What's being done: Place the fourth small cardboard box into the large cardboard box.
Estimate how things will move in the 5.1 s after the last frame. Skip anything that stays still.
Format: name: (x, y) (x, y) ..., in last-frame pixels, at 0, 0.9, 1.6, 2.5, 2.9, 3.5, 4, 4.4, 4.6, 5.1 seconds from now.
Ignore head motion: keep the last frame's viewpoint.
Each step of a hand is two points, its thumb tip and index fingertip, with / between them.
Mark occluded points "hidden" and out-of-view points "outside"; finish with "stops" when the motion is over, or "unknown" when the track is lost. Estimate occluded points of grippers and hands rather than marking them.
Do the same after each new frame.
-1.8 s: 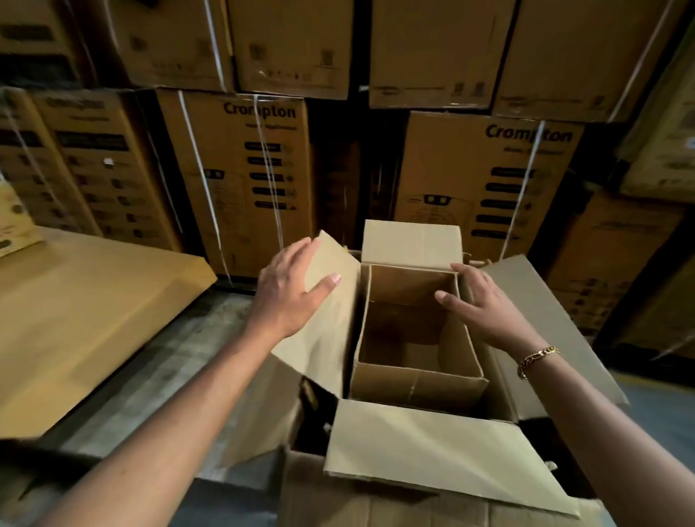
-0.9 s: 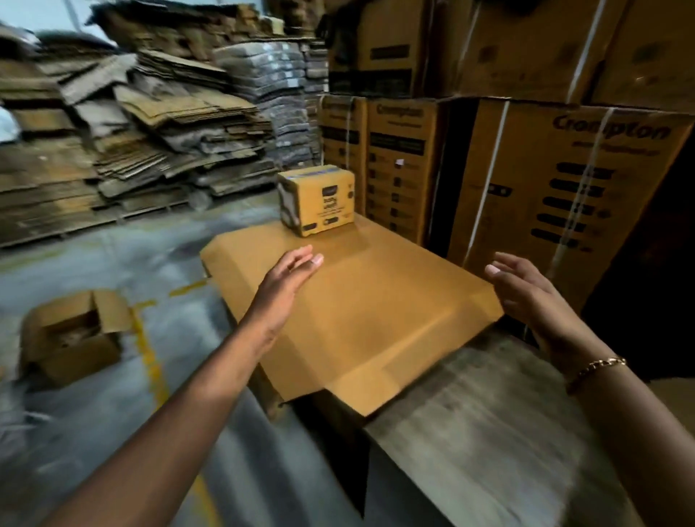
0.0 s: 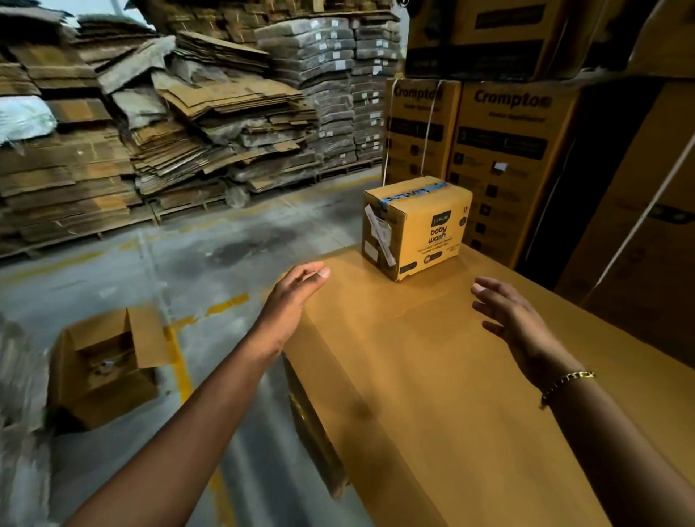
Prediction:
small yellow cardboard box with blue-printed tape: (416, 227) (416, 227) (421, 239) (482, 305) (474, 305) (475, 327) (507, 320) outside outside hidden
left hand: (329, 270)/(330, 263) (354, 194)/(357, 196) (391, 201)/(391, 214) (411, 302)/(422, 281) (425, 230)/(436, 252) (403, 277)/(416, 278) (463, 278)/(463, 261) (651, 368)/(665, 315) outside unknown
right hand: (475, 288)/(471, 276) (419, 217)/(428, 222) (423, 215)/(442, 230) (474, 338)/(498, 317) (528, 275)/(519, 294) (522, 335)/(504, 335) (511, 300)/(556, 326) outside unknown

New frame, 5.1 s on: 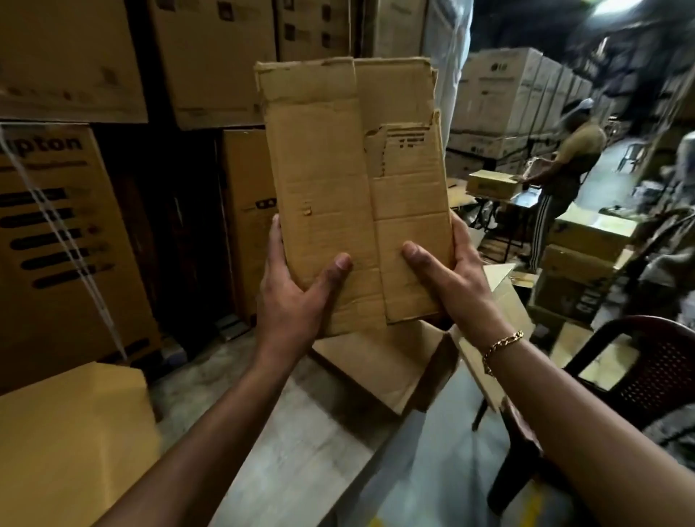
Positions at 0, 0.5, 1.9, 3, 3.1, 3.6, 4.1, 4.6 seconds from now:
small yellow cardboard box with blue-printed tape: (358, 196) (419, 132) (425, 208) (411, 247) (405, 254) (401, 259) stops
left hand: (345, 255)/(275, 212) (406, 162)/(363, 142) (414, 188)/(401, 199) (400, 235)/(376, 239) (404, 259)/(375, 256) (406, 269)/(385, 267) (401, 254)/(384, 241) (399, 282)/(387, 279)
right hand: (410, 247)/(436, 204) (446, 158)/(461, 141) (427, 180)/(418, 189) (412, 225)/(404, 221) (415, 248)/(407, 245) (412, 259)/(401, 254) (413, 259)/(396, 248) (434, 252)/(426, 251)

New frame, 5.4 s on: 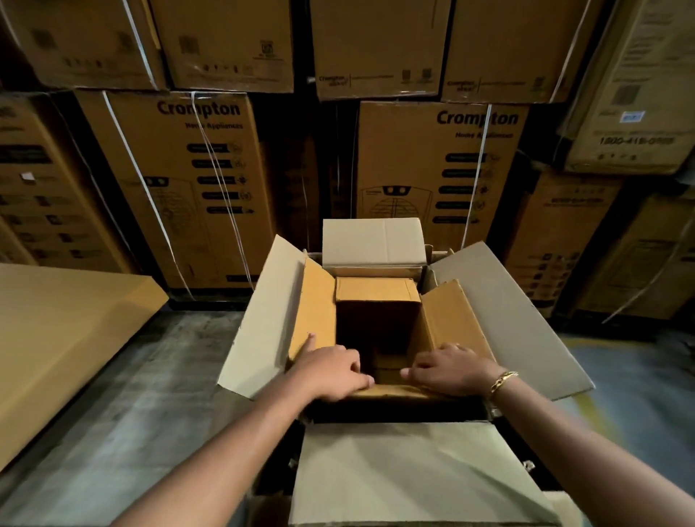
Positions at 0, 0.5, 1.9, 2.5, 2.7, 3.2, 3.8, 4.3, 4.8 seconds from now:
small yellow cardboard box with blue-printed tape: (380, 339) (383, 355) (384, 335) (385, 347) (385, 352) (386, 341) (390, 350) (387, 342) (381, 341)
left hand: (376, 370)/(359, 377) (381, 377)/(356, 389) (354, 290)/(344, 254) (355, 286)/(346, 257) (353, 279)/(347, 260) (375, 313)/(353, 277) (394, 402)/(361, 364) (368, 302)/(348, 261) (357, 280)/(345, 253)
right hand: (399, 367)/(412, 380) (386, 374)/(411, 399) (390, 289)/(407, 260) (396, 284)/(404, 263) (398, 284)/(405, 268) (396, 311)/(406, 281) (412, 392)/(422, 349) (391, 294)/(404, 262) (393, 280)/(398, 257)

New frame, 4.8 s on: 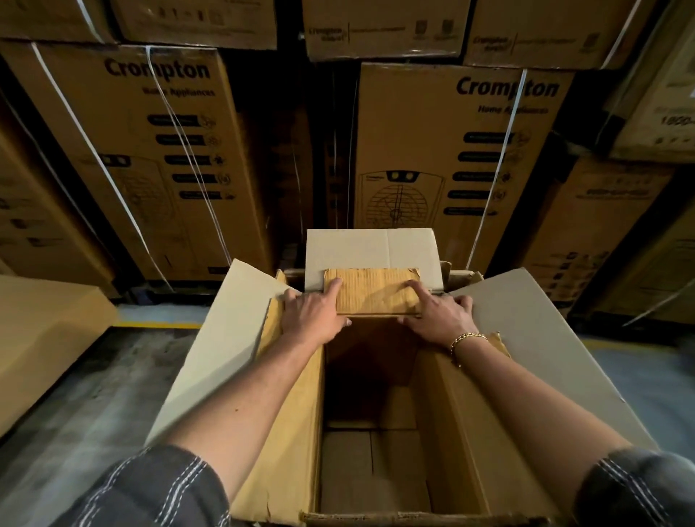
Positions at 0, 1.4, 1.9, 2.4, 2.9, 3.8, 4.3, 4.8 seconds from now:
small yellow cardboard box with blue-printed tape: (382, 404) (393, 429) (391, 431) (384, 410) (384, 404) (385, 414) (408, 482) (407, 476)
left hand: (351, 317)/(336, 277) (334, 404)/(311, 329) (329, 453)/(300, 391) (344, 395)/(326, 328) (350, 327)/(334, 280) (360, 374)/(345, 311) (403, 507)/(350, 403) (364, 506)/(312, 392)
right hand: (400, 316)/(408, 283) (462, 408)/(480, 335) (469, 451)/(470, 406) (422, 378)/(432, 317) (403, 332)/(407, 289) (378, 478)/(383, 414) outside/(441, 465) (468, 516)/(468, 393)

